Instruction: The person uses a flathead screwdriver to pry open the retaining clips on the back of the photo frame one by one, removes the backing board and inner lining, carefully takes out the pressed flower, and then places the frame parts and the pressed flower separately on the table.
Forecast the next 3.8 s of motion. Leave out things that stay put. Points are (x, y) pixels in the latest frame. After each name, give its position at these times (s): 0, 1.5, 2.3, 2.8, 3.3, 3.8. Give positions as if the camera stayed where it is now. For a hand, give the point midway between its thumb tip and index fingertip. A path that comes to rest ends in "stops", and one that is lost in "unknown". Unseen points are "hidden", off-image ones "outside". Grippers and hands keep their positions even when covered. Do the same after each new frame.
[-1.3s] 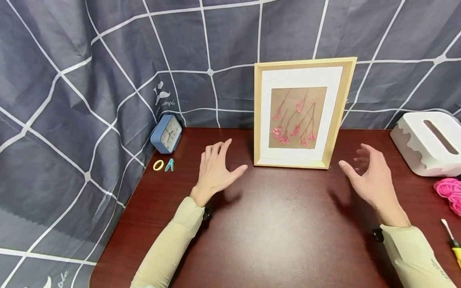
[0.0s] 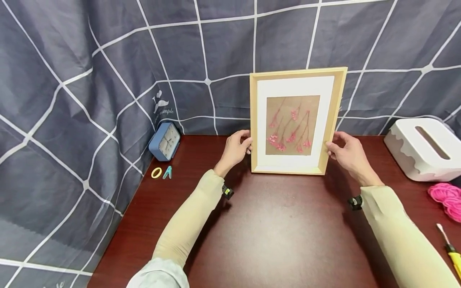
light wooden photo frame: (293, 125) (298, 192) (292, 203) stops
black backing board with stand: hidden (298, 188) (292, 202) stops
left hand: (254, 135) (253, 179) (253, 198) stops
right hand: (329, 139) (344, 184) (333, 200) (332, 202) (332, 201) (336, 200)

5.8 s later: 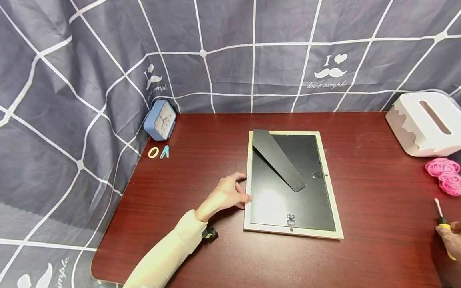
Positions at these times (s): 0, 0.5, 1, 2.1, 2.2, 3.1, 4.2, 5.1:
yellow-handled flathead screwdriver: hidden (410, 204) (337, 185) (275, 175) (274, 174) (276, 182) (265, 174) (259, 169)
left hand: (252, 188) (251, 188) (251, 187) (253, 167) (253, 167) (252, 166) (254, 173) (255, 167)

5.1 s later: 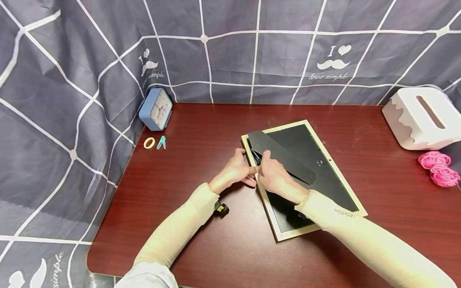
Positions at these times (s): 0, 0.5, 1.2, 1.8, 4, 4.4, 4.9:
yellow-handled flathead screwdriver: (260, 162) (261, 163) (260, 162) hidden (287, 172) stops
black backing board with stand: (297, 174) (297, 175) (297, 175) (296, 174) (296, 180) (297, 180) (299, 184)
left hand: (255, 160) (255, 160) (256, 160) (253, 162) (238, 177) (269, 141) (258, 152)
right hand: (267, 167) (267, 168) (265, 168) (260, 171) (288, 171) (286, 172) (287, 175)

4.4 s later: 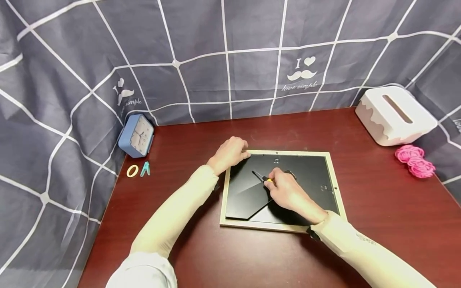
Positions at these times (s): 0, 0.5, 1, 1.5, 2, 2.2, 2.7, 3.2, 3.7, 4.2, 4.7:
yellow-handled flathead screwdriver: (269, 182) (270, 182) (269, 186) (269, 192) stops
left hand: (251, 153) (241, 165) (234, 183) (241, 196) stops
right hand: (270, 181) (271, 185) (270, 190) (271, 193) stops

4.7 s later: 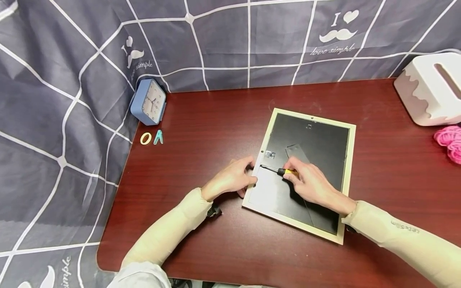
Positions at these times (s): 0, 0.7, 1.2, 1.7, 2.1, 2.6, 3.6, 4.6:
yellow-handled flathead screwdriver: (287, 171) (287, 171) (286, 170) (303, 165) (300, 141) (295, 139) (294, 139) (356, 149)
left hand: (257, 177) (257, 178) (257, 177) (257, 176) (266, 150) stops
right hand: (287, 174) (286, 174) (284, 174) (298, 167) (297, 144) (293, 141) (293, 140) (350, 149)

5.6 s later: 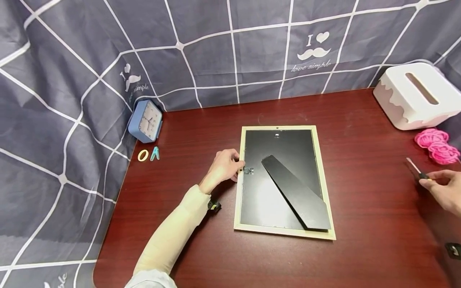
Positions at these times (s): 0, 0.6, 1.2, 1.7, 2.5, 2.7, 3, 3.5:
light wooden photo frame: (282, 178) (275, 173) (275, 173) (271, 174) stops
black backing board with stand: (282, 178) (275, 173) (275, 173) (271, 174) (268, 174) (268, 173) stops
left hand: (245, 163) (237, 165) (236, 165) (232, 170) (231, 169) (231, 169) (231, 168) (233, 166)

